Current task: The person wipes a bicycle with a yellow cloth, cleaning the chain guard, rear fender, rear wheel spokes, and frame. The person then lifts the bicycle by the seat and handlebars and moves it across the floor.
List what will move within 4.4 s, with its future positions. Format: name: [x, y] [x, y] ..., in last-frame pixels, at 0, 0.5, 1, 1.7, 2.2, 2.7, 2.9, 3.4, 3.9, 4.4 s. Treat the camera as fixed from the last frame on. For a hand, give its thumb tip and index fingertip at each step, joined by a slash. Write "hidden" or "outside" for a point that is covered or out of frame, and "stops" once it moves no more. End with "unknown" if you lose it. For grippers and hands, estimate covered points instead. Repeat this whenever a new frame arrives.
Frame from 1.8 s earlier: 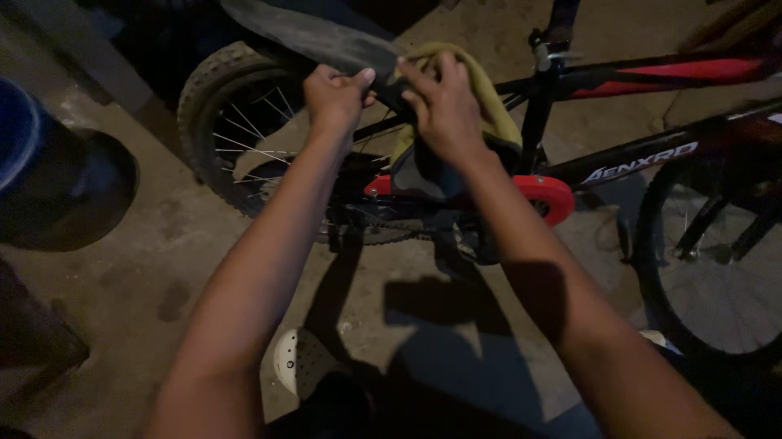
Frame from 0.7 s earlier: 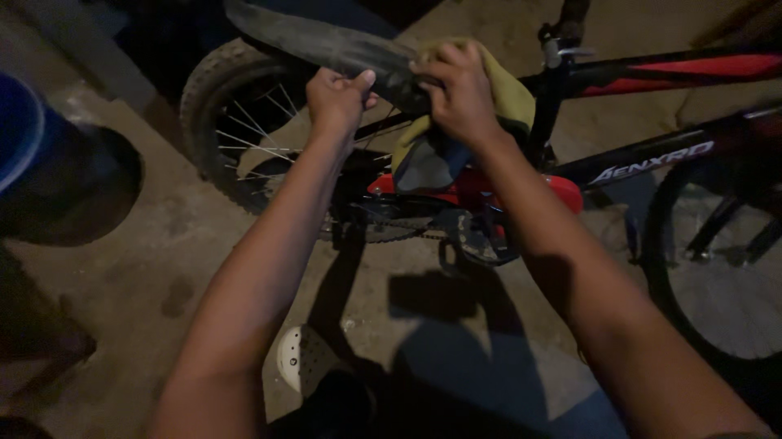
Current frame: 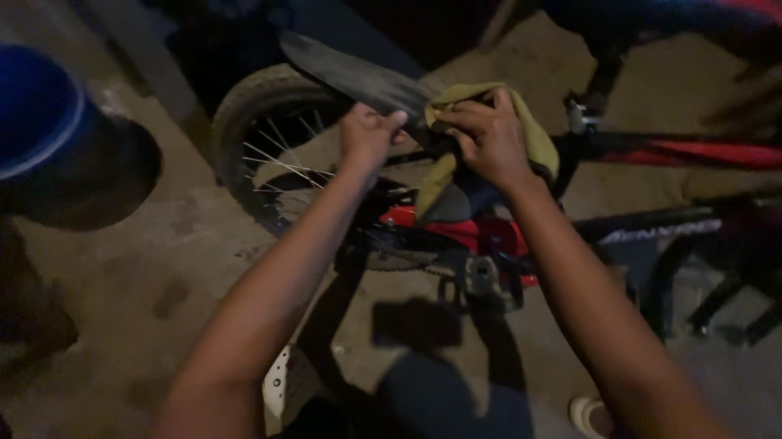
yellow cloth: [483, 137] [363, 62] [379, 87] [411, 109] [387, 105] [393, 84] [407, 96] [374, 88] [414, 85] [411, 99]
left hand: [401, 116]/[391, 109] [397, 128]/[391, 118] [401, 126]/[393, 124] [408, 124]/[398, 122] [403, 141]/[395, 121] [383, 139]/[386, 115] [392, 135]/[401, 117] [396, 134]/[396, 126] [341, 96]/[369, 89] [352, 90]/[376, 87]
right hand: [457, 136]/[440, 115] [370, 97]/[355, 85] [404, 112]/[377, 95] [433, 128]/[408, 109] [407, 135]/[377, 121] [378, 120]/[356, 103] [405, 139]/[389, 120] [390, 112]/[364, 96] [372, 106]/[349, 82] [406, 132]/[390, 111]

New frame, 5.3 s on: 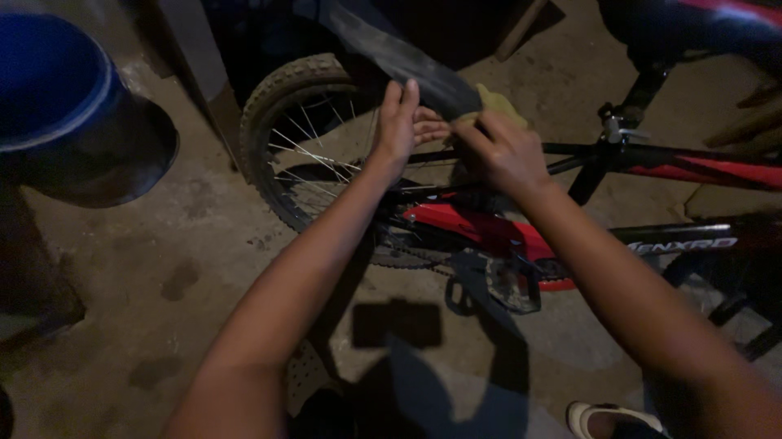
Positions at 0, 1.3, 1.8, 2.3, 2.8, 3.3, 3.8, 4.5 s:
yellow cloth: [495, 110] [473, 123] [494, 122] [484, 121] [496, 156] [358, 77] [374, 75] [478, 115]
left hand: [412, 82]/[421, 89] [426, 99]/[423, 102] [427, 100]/[424, 105] [428, 101]/[426, 103] [422, 108]/[418, 111] [415, 125]/[420, 103] stops
right hand: [467, 146]/[459, 126] [484, 146]/[467, 124] [475, 161]/[460, 146] [493, 150]/[481, 128] [481, 116]/[474, 95] [386, 80]/[360, 61] [387, 89]/[371, 77] [359, 68]/[350, 52]

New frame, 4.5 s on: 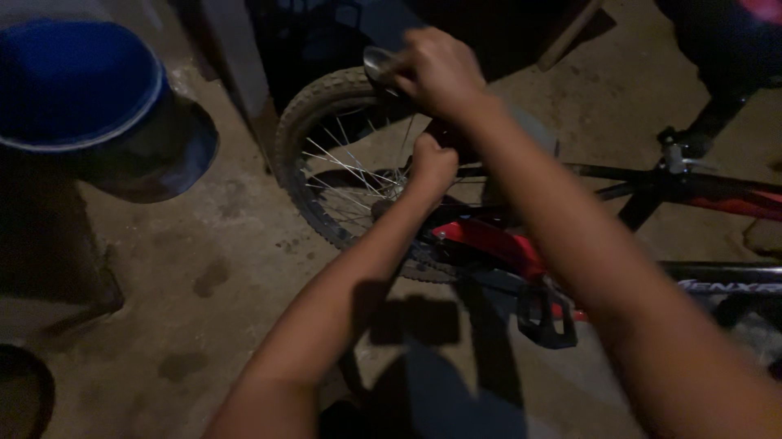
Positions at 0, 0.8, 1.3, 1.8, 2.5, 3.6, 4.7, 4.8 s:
yellow cloth: [519, 134] [526, 126] [536, 141] [427, 74] [432, 81] [407, 68] [427, 81] [431, 85]
left hand: [455, 141]/[460, 119] [466, 135]/[470, 116] [462, 135]/[466, 118] [461, 140]/[462, 123] [460, 148]/[466, 114] [456, 147]/[451, 144] [457, 147]/[460, 123] [456, 150]/[460, 119]
right hand: [399, 83]/[391, 67] [384, 45]/[387, 36] [413, 71]/[415, 59] [433, 90]/[429, 77] [442, 105]/[435, 91] [409, 80]/[405, 66] [429, 96]/[420, 80] [438, 108]/[428, 92]

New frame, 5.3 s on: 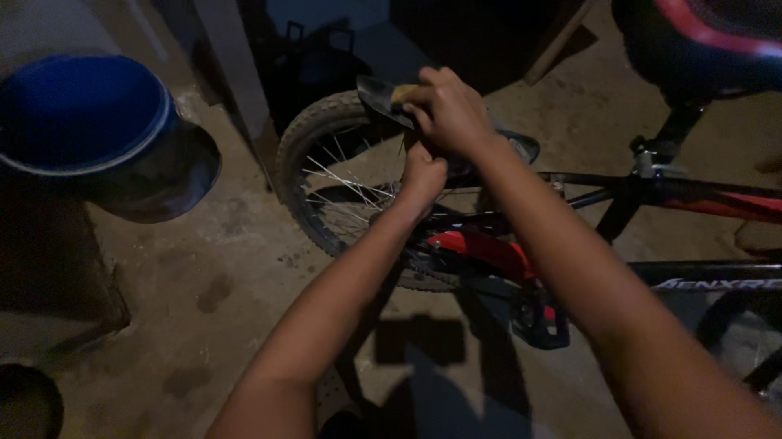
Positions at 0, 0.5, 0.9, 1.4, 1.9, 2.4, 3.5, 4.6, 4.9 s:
yellow cloth: [406, 96] [399, 93] [393, 88] [440, 104] [467, 107] hidden [518, 149] [395, 158] [442, 99]
right hand: [409, 108]/[404, 97] [405, 97]/[403, 91] [401, 98]/[393, 90] [439, 122]/[433, 111] [466, 126]/[461, 112] [454, 99]/[457, 100] [525, 154]/[521, 149] [406, 88]/[403, 86] [443, 97]/[438, 94]

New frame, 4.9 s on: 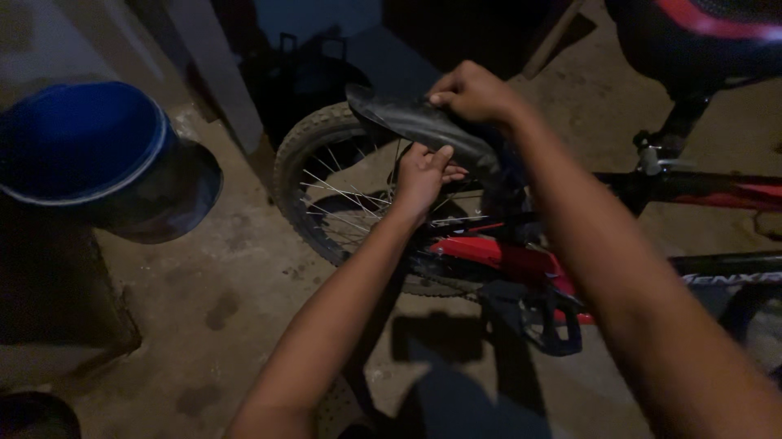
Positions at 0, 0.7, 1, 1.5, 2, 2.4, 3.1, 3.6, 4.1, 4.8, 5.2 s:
yellow cloth: [431, 100] [387, 89] [436, 102] [477, 123] [440, 122] [548, 166] [477, 296] [439, 261] [395, 224] [403, 212] [400, 224]
left hand: [448, 147]/[449, 144] [446, 154]/[442, 155] [451, 146]/[450, 142] [447, 145]/[446, 145] [446, 146]/[447, 147] [440, 137]/[449, 142] [457, 179]/[469, 186] [453, 209]/[452, 206] [357, 149]/[337, 151] [378, 142]/[377, 137] [380, 163]/[376, 176]
right hand: [431, 99]/[427, 96] [395, 98]/[391, 86] [449, 113]/[442, 96] [481, 145]/[470, 122] [450, 141]/[438, 114] [566, 187]/[557, 167] [524, 268]/[529, 249] [485, 205]/[488, 198] [445, 142]/[447, 105] stops

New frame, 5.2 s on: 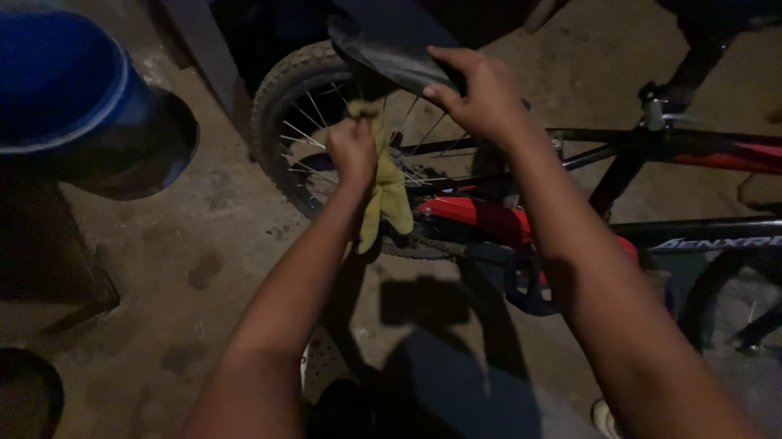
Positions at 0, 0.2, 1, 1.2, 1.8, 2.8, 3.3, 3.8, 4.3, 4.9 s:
yellow cloth: [385, 183] [387, 196] [381, 192] [378, 195] [376, 198] [386, 192] [397, 167] [408, 184] [387, 198] [408, 182]
left hand: [365, 116]/[361, 131] [377, 146]/[370, 140] [373, 146]/[375, 152] [375, 158]/[376, 154] [369, 162]/[371, 161] [371, 142]/[366, 147] [377, 107]/[374, 111] [412, 112]/[412, 110] [382, 161]/[378, 157] [408, 112]/[408, 116]

